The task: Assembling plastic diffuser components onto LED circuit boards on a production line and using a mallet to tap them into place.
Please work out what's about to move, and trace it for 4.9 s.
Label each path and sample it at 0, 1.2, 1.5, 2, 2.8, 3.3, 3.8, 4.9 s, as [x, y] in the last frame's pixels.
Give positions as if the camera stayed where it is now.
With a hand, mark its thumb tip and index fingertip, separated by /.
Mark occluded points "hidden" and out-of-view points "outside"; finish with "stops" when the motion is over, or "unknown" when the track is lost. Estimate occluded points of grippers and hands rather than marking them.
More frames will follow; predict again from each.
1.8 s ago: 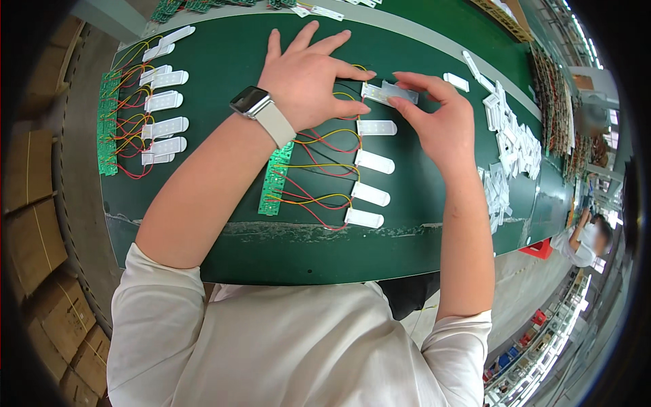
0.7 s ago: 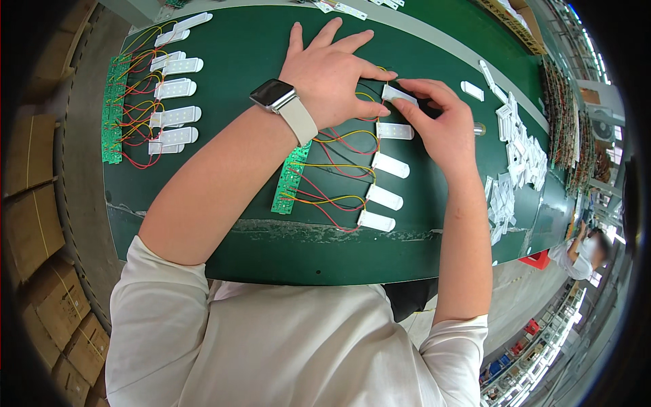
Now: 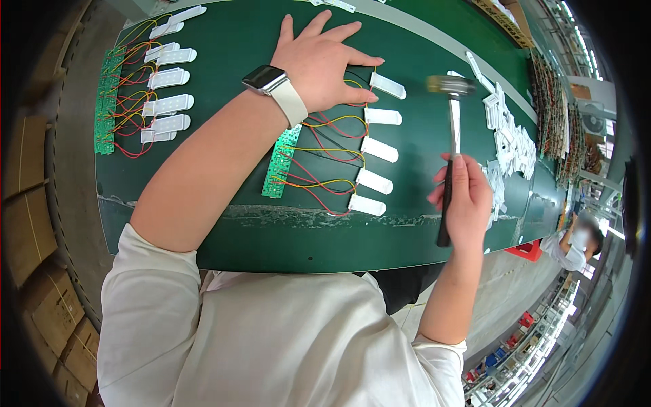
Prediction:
mallet with black grip: [454, 153] [458, 148] [453, 145] [457, 150] [467, 162] [474, 168] [460, 191] [472, 217]
green circuit board with wired, capped LED modules: [284, 151] [284, 151] [291, 138] [156, 73] hidden hidden hidden [107, 103]
green circuit board with wired LED strips: hidden hidden hidden hidden hidden outside hidden [306, 77]
translucent plastic diffuser: [389, 86] [389, 86] [389, 86] [280, 37] hidden hidden hidden hidden
left hand: [364, 96]/[370, 59] [343, 37]/[327, 15] [271, 91]/[251, 91] [163, 27]/[164, 22] outside outside outside [354, 120]/[352, 111]
right hand: [454, 156]/[443, 157] [465, 142]/[442, 127] [459, 130]/[433, 114] [457, 130]/[434, 116] [454, 134]/[430, 121] [451, 133]/[428, 120] [424, 156]/[421, 149] [443, 82]/[438, 66]

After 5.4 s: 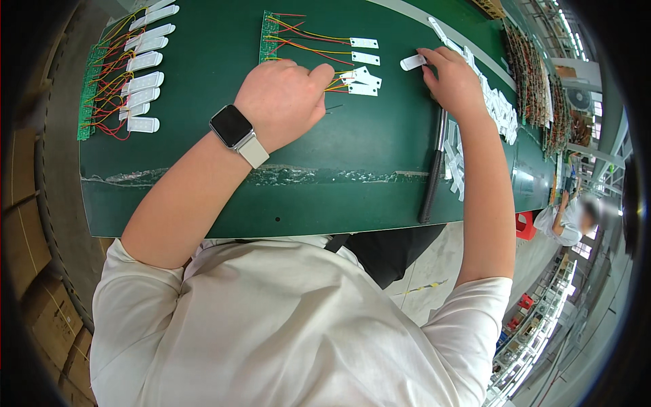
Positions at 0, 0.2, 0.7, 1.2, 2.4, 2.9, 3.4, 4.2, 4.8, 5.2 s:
white plastic LED housing: [413, 62] [410, 57] [401, 64] [369, 128] [359, 141] [353, 143] [352, 142] [353, 135] [347, 134] [342, 134]
left hand: [311, 94]/[311, 88] [320, 88]/[316, 87] [319, 77]/[317, 72] [324, 104]/[322, 98] [327, 112]/[325, 107] [328, 109]/[327, 104] [328, 114]/[335, 109] [329, 118]/[342, 112] [316, 139]/[316, 133] [318, 120]/[333, 111]
right hand: [425, 67]/[420, 52] [419, 81]/[424, 77] [411, 83]/[399, 62] [364, 138]/[385, 112] [370, 143]/[375, 139] [357, 158]/[361, 144] [356, 159]/[355, 142] [359, 153]/[352, 136] [352, 151]/[349, 135] [350, 151]/[348, 137]

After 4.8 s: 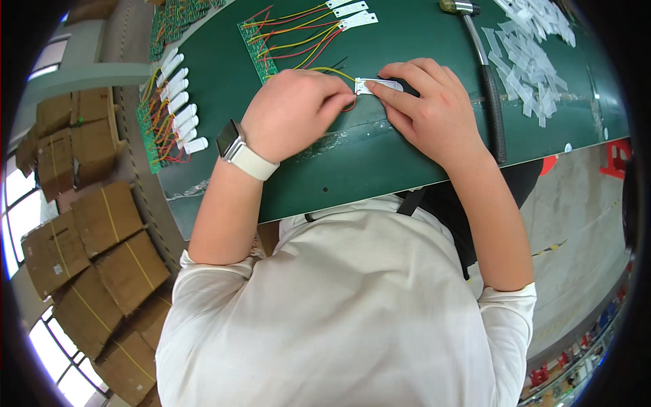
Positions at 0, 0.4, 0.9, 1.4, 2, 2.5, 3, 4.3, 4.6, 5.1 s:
left hand: [344, 103]/[342, 97] [340, 85]/[347, 70] [348, 101]/[357, 74] [359, 104]/[361, 75] [358, 103]/[362, 72] [360, 105]/[362, 69] [353, 107]/[343, 89] [353, 99]/[350, 97] [354, 101]/[347, 98] [343, 86]/[346, 72]
right hand: [390, 102]/[374, 86] [387, 103]/[375, 89] [391, 102]/[375, 89] [395, 102]/[376, 87] [392, 93]/[376, 72] [390, 93]/[370, 49] [387, 93]/[372, 70] [389, 100]/[373, 92] [391, 103]/[371, 94] [394, 101]/[368, 92]

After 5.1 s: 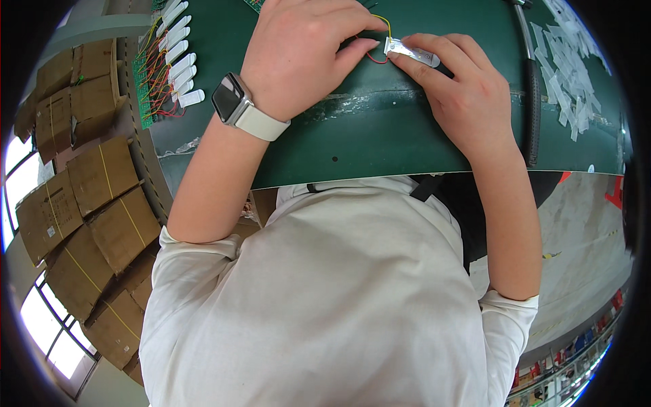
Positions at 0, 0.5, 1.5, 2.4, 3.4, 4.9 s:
translucent plastic diffuser: hidden hidden hidden [562, 99] [447, 54] [410, 49]
left hand: [371, 44]/[378, 29] [381, 54]/[390, 31] [385, 61]/[392, 31] [372, 60]/[381, 29] [383, 63]/[394, 33] [386, 60]/[390, 28]
right hand: [427, 72]/[398, 57] [430, 75]/[405, 59] [431, 69]/[417, 45] [553, 96]/[559, 86] [457, 71]/[459, 47] [428, 63]/[422, 38]

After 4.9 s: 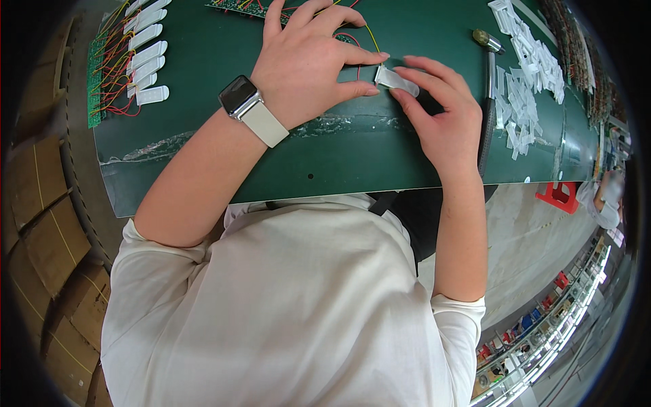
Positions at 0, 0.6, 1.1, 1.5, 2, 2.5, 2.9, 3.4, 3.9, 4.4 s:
mallet with black grip: [490, 98] [486, 102] [486, 127] [475, 133] [429, 136] [427, 137] [456, 146] [445, 155] [480, 124] [497, 86]
right hand: [401, 92]/[403, 70] [469, 125]/[488, 125] [481, 147]/[473, 142] [457, 179]/[465, 157] [441, 184]/[441, 161] [442, 182]/[443, 159] [449, 192]/[449, 169] [445, 199]/[447, 175] [470, 166]/[481, 149] [512, 134]/[521, 124]

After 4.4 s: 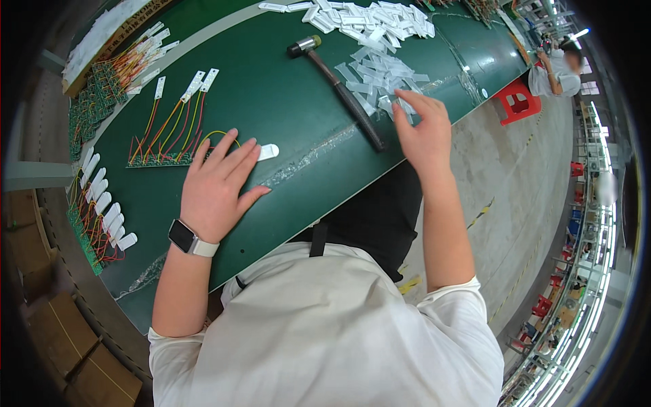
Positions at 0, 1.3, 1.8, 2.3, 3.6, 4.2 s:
white plastic LED housing: hidden [310, 72] [278, 121] [274, 129] [249, 139] [249, 138]
left hand: [260, 190]/[258, 148] [204, 179]/[203, 173] [233, 157]/[217, 141] [213, 155]/[210, 157] [227, 155]/[222, 153] [229, 152]/[226, 151]
right hand: [396, 105]/[398, 89] [321, 75]/[317, 65] [285, 128]/[279, 117] [292, 133]/[270, 109] [261, 142]/[252, 134] [261, 144]/[253, 139]

